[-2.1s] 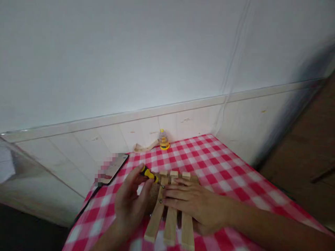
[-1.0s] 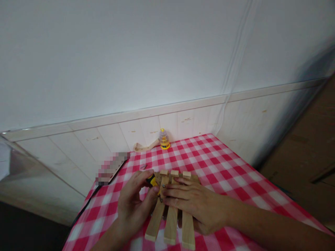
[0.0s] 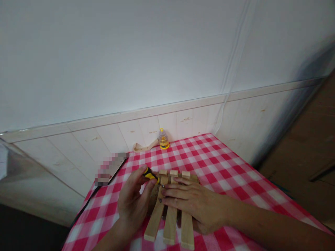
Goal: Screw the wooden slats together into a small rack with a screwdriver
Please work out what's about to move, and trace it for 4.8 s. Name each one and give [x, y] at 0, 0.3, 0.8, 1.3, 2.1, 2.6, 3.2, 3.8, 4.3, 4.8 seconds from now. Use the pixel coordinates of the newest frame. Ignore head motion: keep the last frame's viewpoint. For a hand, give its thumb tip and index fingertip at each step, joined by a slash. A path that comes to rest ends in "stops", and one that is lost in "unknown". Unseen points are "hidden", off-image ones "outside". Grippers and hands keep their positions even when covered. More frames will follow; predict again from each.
yellow and black screwdriver: [152, 176] [153, 176] [155, 175] [145, 176] [152, 183] [151, 185] [151, 185] [150, 184] [152, 187] [152, 186]
left hand: [152, 180]/[144, 167] [153, 180]/[147, 168] [152, 180]/[148, 166] [147, 178]/[138, 163] [151, 185]/[147, 173] [151, 187]/[148, 175] [149, 187]/[147, 174] [149, 186]/[147, 174] [153, 189]/[152, 177] [153, 189]/[153, 176]

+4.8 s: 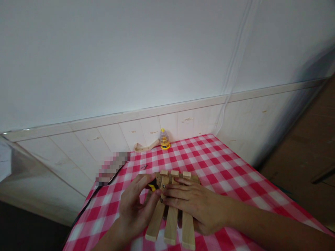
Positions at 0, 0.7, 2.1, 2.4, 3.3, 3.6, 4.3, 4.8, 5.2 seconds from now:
left hand: [155, 189]/[154, 176] [152, 188]/[150, 174] [153, 188]/[152, 172] [153, 188]/[152, 173] [157, 190]/[156, 177] [156, 190]/[155, 178] [155, 190]/[156, 177] [154, 184]/[149, 170] [154, 186]/[150, 172]

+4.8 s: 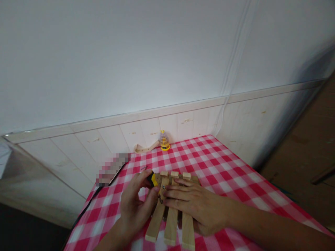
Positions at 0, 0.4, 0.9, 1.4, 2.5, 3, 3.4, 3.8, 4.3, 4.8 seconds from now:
yellow and black screwdriver: [154, 181] [154, 183] [156, 185] [155, 185] [153, 184] [152, 178] [153, 174] [155, 175] stops
left hand: [154, 185]/[149, 171] [154, 187]/[150, 173] [154, 190]/[153, 176] [154, 190]/[150, 174] [152, 188]/[150, 175] [154, 182]/[146, 165] [156, 178]/[146, 163] [157, 181]/[148, 166] [155, 183]/[150, 165] [155, 183]/[151, 167]

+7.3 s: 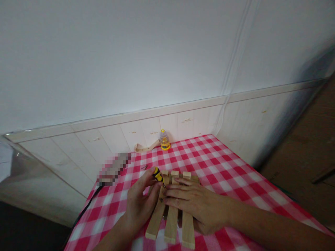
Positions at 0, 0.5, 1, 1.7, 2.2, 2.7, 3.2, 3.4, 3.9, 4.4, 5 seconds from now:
yellow and black screwdriver: [159, 176] [156, 175] [157, 175] [150, 172] [152, 181] [153, 181] [154, 181] stops
left hand: [156, 183]/[152, 169] [156, 181]/[151, 168] [156, 181]/[151, 167] [151, 179]/[143, 160] [155, 187]/[145, 168] [154, 187]/[147, 168] [157, 188]/[149, 169] [155, 190]/[150, 170] [158, 189]/[151, 171] stops

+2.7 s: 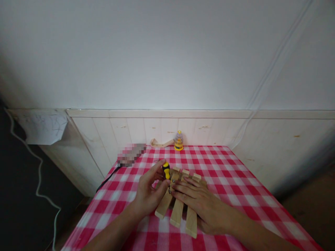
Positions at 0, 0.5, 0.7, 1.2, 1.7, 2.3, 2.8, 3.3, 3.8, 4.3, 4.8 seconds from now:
right hand: [189, 216]/[170, 193] [187, 214]/[170, 193] [187, 215]/[170, 193] [187, 215]/[170, 193] [187, 215]/[170, 193] [187, 215]/[170, 193] [187, 214]/[170, 192] [188, 216]/[170, 194] [182, 205]/[169, 192] [182, 201]/[170, 192] [188, 216]/[171, 193]

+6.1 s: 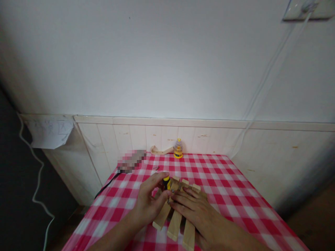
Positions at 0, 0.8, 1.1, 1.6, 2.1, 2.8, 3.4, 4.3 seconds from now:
yellow and black screwdriver: [167, 185] [168, 184] [162, 175] [166, 177] [169, 177] [170, 178] [165, 175] [166, 183]
left hand: [168, 190]/[168, 174] [168, 189]/[167, 172] [165, 179]/[156, 161] [169, 183]/[164, 166] [168, 183]/[166, 165] [169, 184]/[168, 167] [166, 180]/[161, 162] [167, 189]/[165, 170]

